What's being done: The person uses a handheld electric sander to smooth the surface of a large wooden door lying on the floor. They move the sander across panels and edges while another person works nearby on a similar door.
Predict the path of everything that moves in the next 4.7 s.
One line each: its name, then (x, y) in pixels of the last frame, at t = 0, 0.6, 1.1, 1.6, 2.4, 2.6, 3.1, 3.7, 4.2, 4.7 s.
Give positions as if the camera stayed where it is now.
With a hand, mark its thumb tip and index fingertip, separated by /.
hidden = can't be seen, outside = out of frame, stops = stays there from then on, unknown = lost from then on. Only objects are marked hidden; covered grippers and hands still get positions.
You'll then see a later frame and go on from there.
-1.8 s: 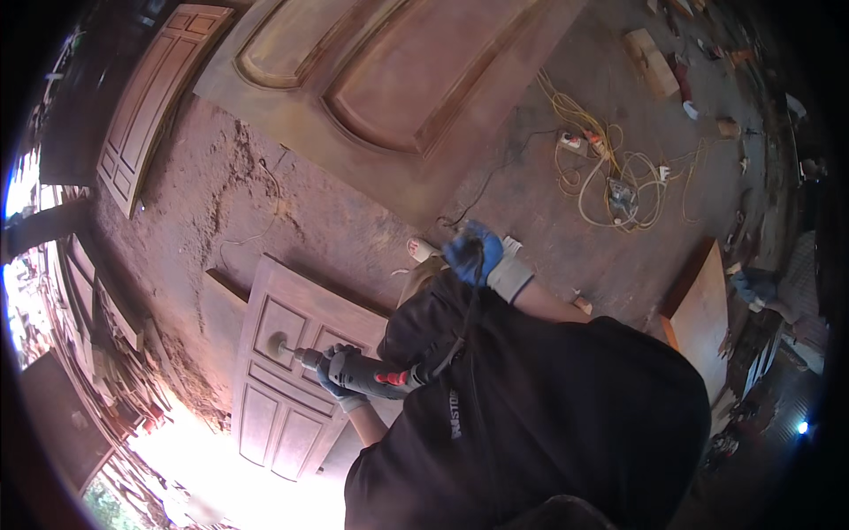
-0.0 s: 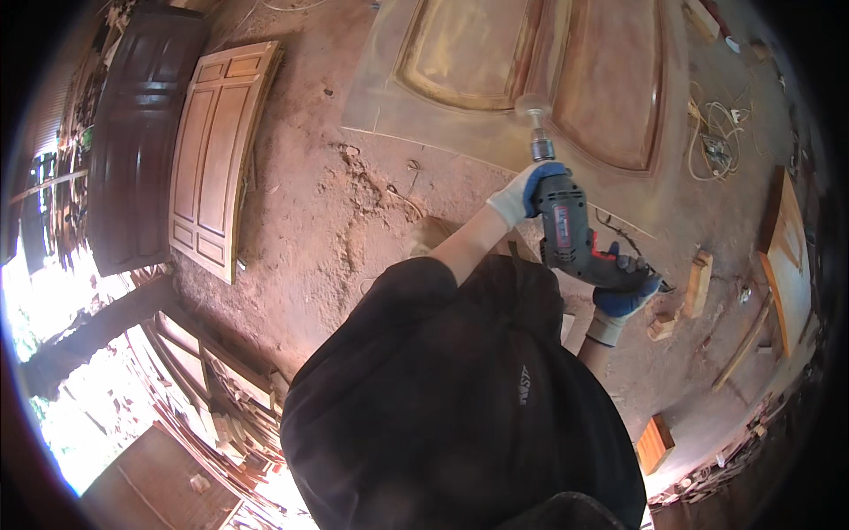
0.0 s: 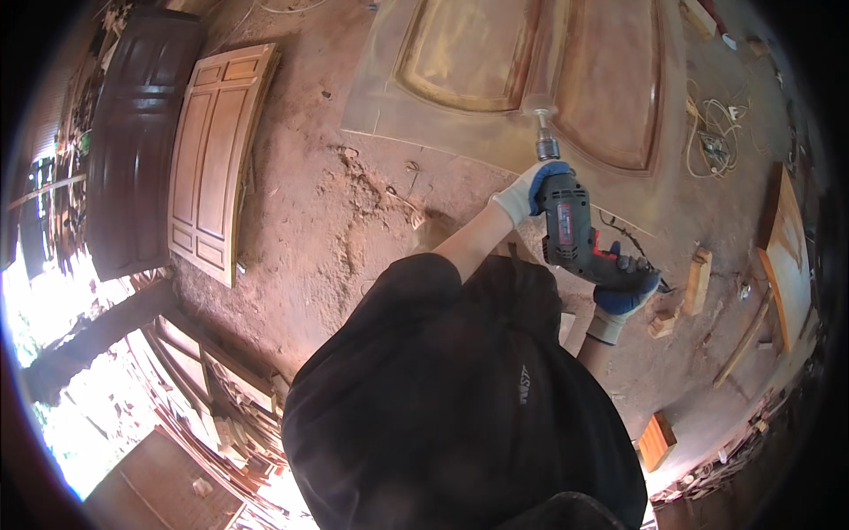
grey corded drill with sanding wheel: (566, 215) (528, 205) (509, 197) (500, 201) (468, 199) (416, 185) (438, 190) (456, 202) (377, 160) (361, 157)
left hand: (559, 161)/(565, 167) (534, 153)/(530, 158) (519, 148)/(516, 154) (510, 151)/(508, 156) (483, 150)/(481, 156) (433, 138)/(432, 146) (452, 140)/(452, 148) (475, 153)/(475, 160) (404, 119)/(406, 132) (393, 119)/(393, 128)
right hand: (656, 272)/(641, 265) (591, 258)/(579, 259) (573, 251)/(560, 251) (567, 254)/(554, 252) (526, 257)/(511, 256) (483, 237)/(467, 237) (502, 245)/(487, 244) (518, 265)/(502, 263) (416, 228)/(401, 223) (380, 224)/(368, 217)

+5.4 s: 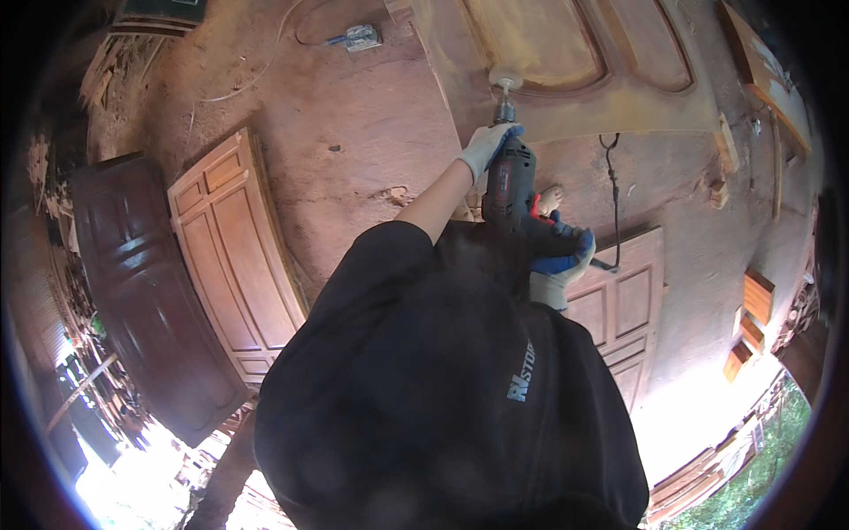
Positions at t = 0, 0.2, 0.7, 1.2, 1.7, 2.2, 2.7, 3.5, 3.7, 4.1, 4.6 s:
grey corded drill with sanding wheel: (511, 182) (510, 182) (508, 183) (516, 183) (544, 195) (544, 185) (648, 167) (620, 168) (599, 172) (624, 155) (588, 160)
left hand: (518, 127)/(514, 138) (516, 127)/(512, 136) (514, 129)/(510, 137) (520, 130)/(516, 138) (547, 140)/(542, 149) (542, 132)/(540, 140) (638, 119)/(631, 127) (601, 117)/(594, 123) (574, 122)/(568, 129) (608, 107)/(600, 116) (556, 112)/(553, 121)
right hand: (587, 236)/(569, 236) (589, 236)/(571, 234) (589, 239)/(571, 236) (597, 239)/(582, 238) (618, 250)/(603, 249) (624, 235)/(609, 235) (713, 202)/(704, 201) (686, 189)/(680, 192) (672, 181)/(666, 187) (691, 179)/(684, 183) (662, 165)/(654, 174)

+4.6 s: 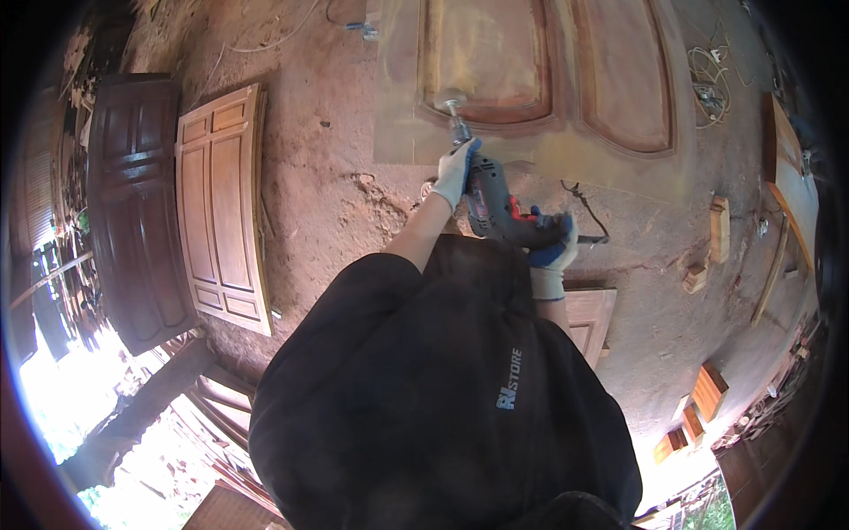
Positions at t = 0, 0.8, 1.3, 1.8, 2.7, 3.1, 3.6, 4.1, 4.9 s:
grey corded drill with sanding wheel: (488, 193) (484, 195) (483, 189) (566, 200) (522, 212) (569, 211) (529, 212) (616, 217) (718, 202)
left hand: (475, 141)/(475, 149) (475, 144)/(476, 152) (470, 140)/(472, 149) (562, 148)/(554, 155) (512, 161)/(507, 170) (560, 158)/(555, 166) (513, 161)/(514, 167) (608, 164)/(603, 171) (690, 167)/(686, 168)
right hand: (568, 218)/(556, 225) (561, 225)/(549, 228) (560, 212)/(549, 217) (636, 240)/(625, 242) (598, 242)/(587, 248) (644, 243)/(633, 244) (603, 238)/(590, 242) (676, 255)/(668, 256) (761, 208)/(759, 215)

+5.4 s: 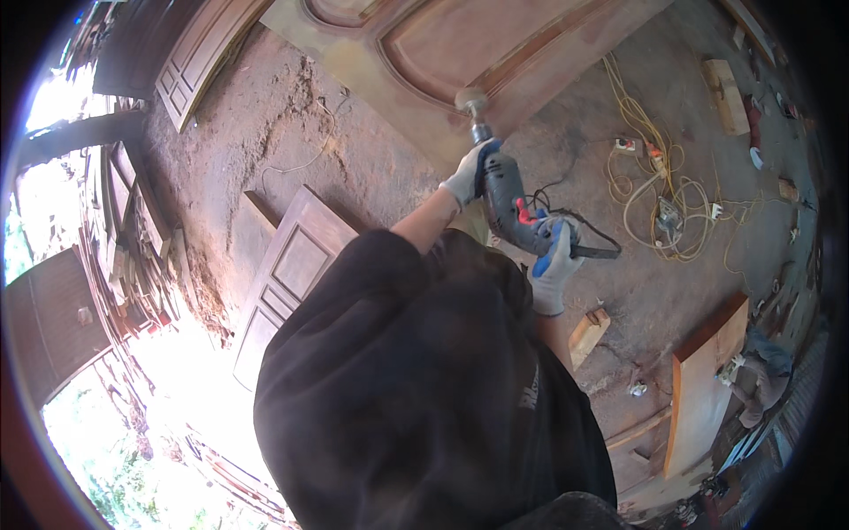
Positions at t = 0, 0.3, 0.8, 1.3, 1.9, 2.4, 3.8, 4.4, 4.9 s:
grey corded drill with sanding wheel: (503, 189) (512, 187) (524, 169) (558, 145) (533, 41) (416, 32) outside outside outside
left hand: (495, 139)/(500, 149) (495, 140)/(501, 150) (499, 133)/(514, 142) (521, 117)/(528, 122) (477, 23)/(486, 27) (386, 26)/(396, 27) outside outside outside
right hand: (560, 221)/(556, 226) (570, 214)/(567, 217) (597, 167)/(592, 179) (631, 144)/(626, 154) (619, 8)/(614, 21) outside outside outside outside

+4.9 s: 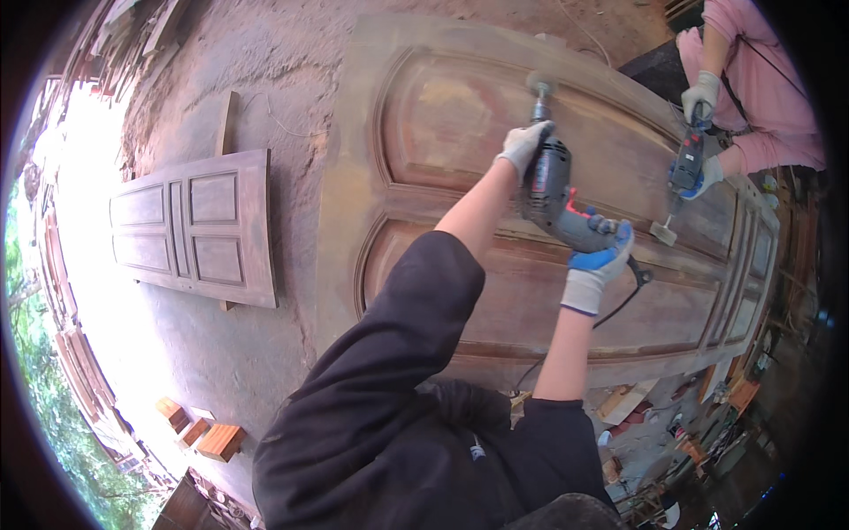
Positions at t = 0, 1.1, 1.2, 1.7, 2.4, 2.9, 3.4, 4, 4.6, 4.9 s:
grey corded drill with sanding wheel: (548, 179) (526, 178) (471, 168) (516, 183) (381, 380) (424, 411) (449, 410) (463, 413) (512, 420) (573, 408)
left hand: (550, 124)/(545, 138) (532, 124)/(530, 140) (467, 114)/(470, 127) (519, 129)/(518, 143) (356, 350)/(376, 346) (411, 384)/(429, 379) (432, 387)/(446, 380) (452, 388)/(466, 383) (516, 395)/(523, 389) (585, 377)/(589, 374)
right hand: (629, 222)/(614, 231) (601, 219)/(589, 227) (557, 205)/(541, 215) (593, 231)/(578, 241) (513, 425)/(538, 411) (591, 487)/(597, 486) (586, 429)/(592, 421) (592, 420)/(595, 413) (645, 514)/(646, 519) (601, 444)/(621, 429)

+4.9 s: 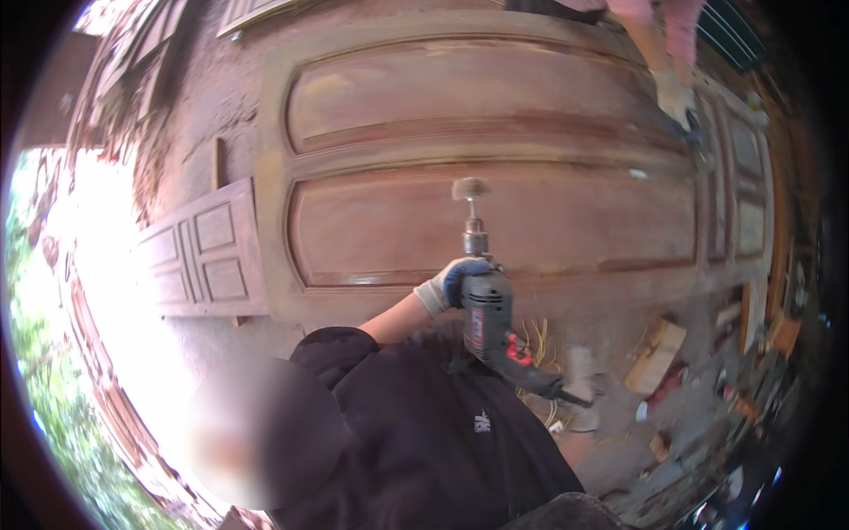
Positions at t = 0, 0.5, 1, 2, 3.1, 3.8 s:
grey corded drill with sanding wheel: (487, 307) (460, 174) (514, 104) (492, 101) (329, 113) (497, 103)
left hand: (485, 264)/(496, 265) (449, 126)/(460, 131) (510, 67)/(511, 79) (478, 64)/(485, 75) (328, 84)/(335, 91) (479, 64)/(483, 77)
right hand: (570, 374)/(594, 351) (545, 202)/(539, 210) (578, 123)/(572, 130) (560, 117)/(553, 118) (362, 107)/(359, 113) (563, 113)/(558, 119)

